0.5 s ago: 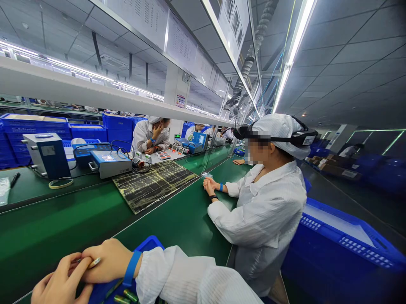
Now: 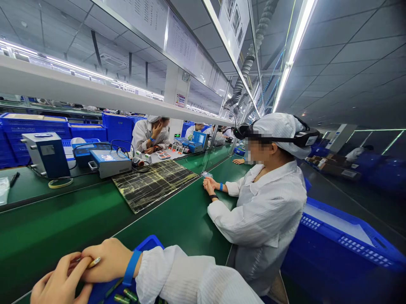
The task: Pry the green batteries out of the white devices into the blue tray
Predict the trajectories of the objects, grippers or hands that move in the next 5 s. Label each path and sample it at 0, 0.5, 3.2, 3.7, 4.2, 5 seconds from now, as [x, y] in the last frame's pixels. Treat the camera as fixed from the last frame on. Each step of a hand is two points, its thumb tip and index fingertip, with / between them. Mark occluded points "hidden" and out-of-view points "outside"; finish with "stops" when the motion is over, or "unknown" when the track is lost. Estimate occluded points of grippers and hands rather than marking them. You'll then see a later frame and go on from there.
right hand: [74, 278]/[87, 271] [75, 278]/[85, 264] [73, 284]/[83, 279] [76, 284]/[86, 280] [69, 294]/[81, 284] [71, 294]/[81, 286]

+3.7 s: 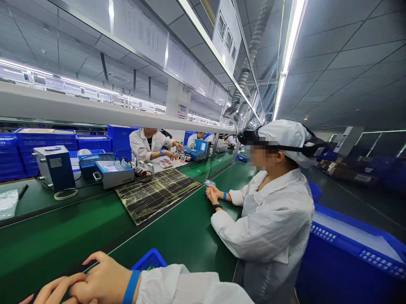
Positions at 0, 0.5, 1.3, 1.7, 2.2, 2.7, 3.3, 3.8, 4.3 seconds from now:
right hand: [76, 302]/[86, 298] outside/[81, 302] stops

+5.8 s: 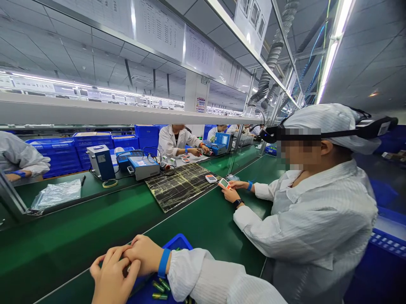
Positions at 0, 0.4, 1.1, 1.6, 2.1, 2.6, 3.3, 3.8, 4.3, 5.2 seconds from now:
yellow pry tool: hidden hidden hidden hidden [137, 234] [190, 227] hidden hidden [147, 237] [149, 247]
white device with orange trim: [224, 184] [224, 184] [224, 184] [224, 184] [224, 184] [186, 234] [111, 263] [104, 269] [104, 274] [98, 278]
green battery: hidden hidden hidden hidden hidden hidden [127, 255] [125, 265] [130, 265] [130, 272]
green battery: hidden hidden hidden hidden hidden hidden [129, 260] [126, 271] [133, 270] [132, 277]
left hand: [135, 260]/[135, 266] [135, 260]/[135, 265] [136, 259]/[136, 266] [136, 259]/[136, 268] [128, 253]/[131, 242] [124, 253]/[131, 252] [130, 267]/[113, 239] [135, 285]/[122, 242] [140, 283]/[120, 251] [127, 291]/[123, 256]
right hand: [122, 271]/[129, 265] [122, 272]/[129, 265] [123, 271]/[131, 266] [123, 271]/[132, 266] [132, 240]/[133, 237] [197, 239]/[190, 231] [134, 232]/[120, 241] [134, 242]/[123, 247] [142, 224]/[132, 241] [137, 241]/[148, 252]

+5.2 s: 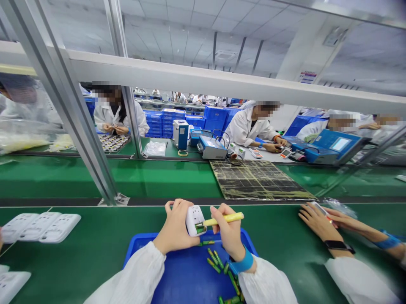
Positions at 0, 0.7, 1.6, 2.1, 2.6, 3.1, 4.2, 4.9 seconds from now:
yellow pry tool: [221, 220] [219, 235] [238, 223] [228, 220] [223, 222] [227, 206] hidden hidden
white device with orange trim: [195, 220] [205, 250] [197, 222] [197, 221] [190, 211] [161, 215] [86, 221] [86, 221]
white device with orange trim: [320, 209] [320, 209] [320, 209] [320, 209] [320, 209] [320, 209] [233, 216] [207, 228]
left hand: [195, 237]/[196, 211] [204, 268]/[206, 241] [198, 240]/[197, 208] [196, 238]/[197, 209] [186, 226]/[188, 200] [156, 227]/[161, 208] [145, 219]/[156, 201] [202, 252]/[203, 211]
right hand: [212, 207]/[219, 222] [211, 228]/[213, 243] [229, 208]/[237, 225] [223, 208]/[230, 224] [218, 207]/[226, 221] [219, 198]/[221, 208] [231, 219]/[237, 217] unknown

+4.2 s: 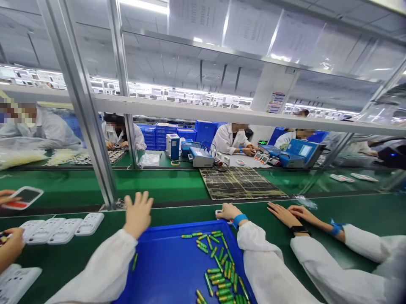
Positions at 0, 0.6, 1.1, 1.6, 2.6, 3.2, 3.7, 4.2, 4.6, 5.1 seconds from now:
yellow pry tool: hidden hidden hidden [213, 203] [201, 212] [202, 213] [202, 221] [203, 220] [205, 221] [202, 228]
white device with orange trim: [220, 215] [194, 217] [200, 218] [180, 205] [182, 210] [182, 213] [186, 219] [183, 218] [183, 217] [184, 222]
green battery: hidden [195, 225] [201, 231] [184, 213] [185, 219] hidden hidden hidden hidden hidden
green battery: hidden [194, 228] [202, 234] [185, 216] [187, 222] [186, 223] [190, 230] [188, 229] [188, 229] hidden
left hand: [145, 215]/[154, 201] [191, 236]/[191, 203] [201, 238]/[195, 209] [180, 220]/[178, 197] [181, 226]/[181, 203] [181, 228]/[182, 206] [184, 236]/[188, 213] [184, 235]/[186, 214] [184, 235]/[183, 215] [185, 238]/[185, 220]

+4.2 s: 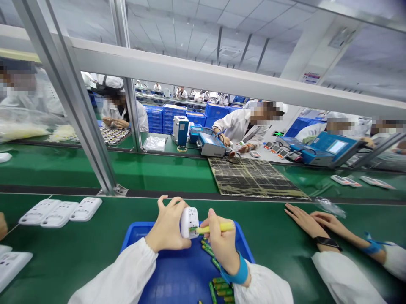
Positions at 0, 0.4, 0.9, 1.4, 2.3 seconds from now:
yellow pry tool: [214, 228] [216, 229] [213, 239] [207, 223] [209, 220]
white device with orange trim: [189, 223] [188, 222] [190, 227] [181, 212] hidden
left hand: [188, 239]/[192, 213] [188, 239]/[188, 215] [189, 242]/[190, 222] [181, 227]/[180, 204] [114, 203]/[119, 192]
right hand: [208, 211]/[201, 230] [210, 211]/[202, 229] [204, 221]/[200, 238] [201, 208]/[198, 228] [205, 205]/[201, 221]

